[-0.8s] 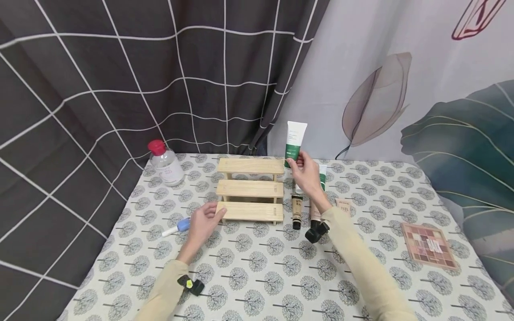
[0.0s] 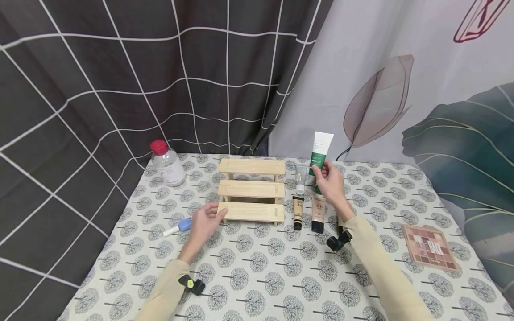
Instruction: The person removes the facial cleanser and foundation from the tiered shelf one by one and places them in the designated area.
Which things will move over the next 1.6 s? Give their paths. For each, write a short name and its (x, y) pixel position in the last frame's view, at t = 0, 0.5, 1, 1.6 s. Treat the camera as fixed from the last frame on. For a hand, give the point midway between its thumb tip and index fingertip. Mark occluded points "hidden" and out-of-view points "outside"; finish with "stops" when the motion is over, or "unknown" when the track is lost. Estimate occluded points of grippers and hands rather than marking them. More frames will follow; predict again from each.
green and white facial cleanser tube: (320, 152) (334, 158) (343, 168) (341, 174)
right hand: (319, 165) (335, 171) (345, 180) (345, 187)

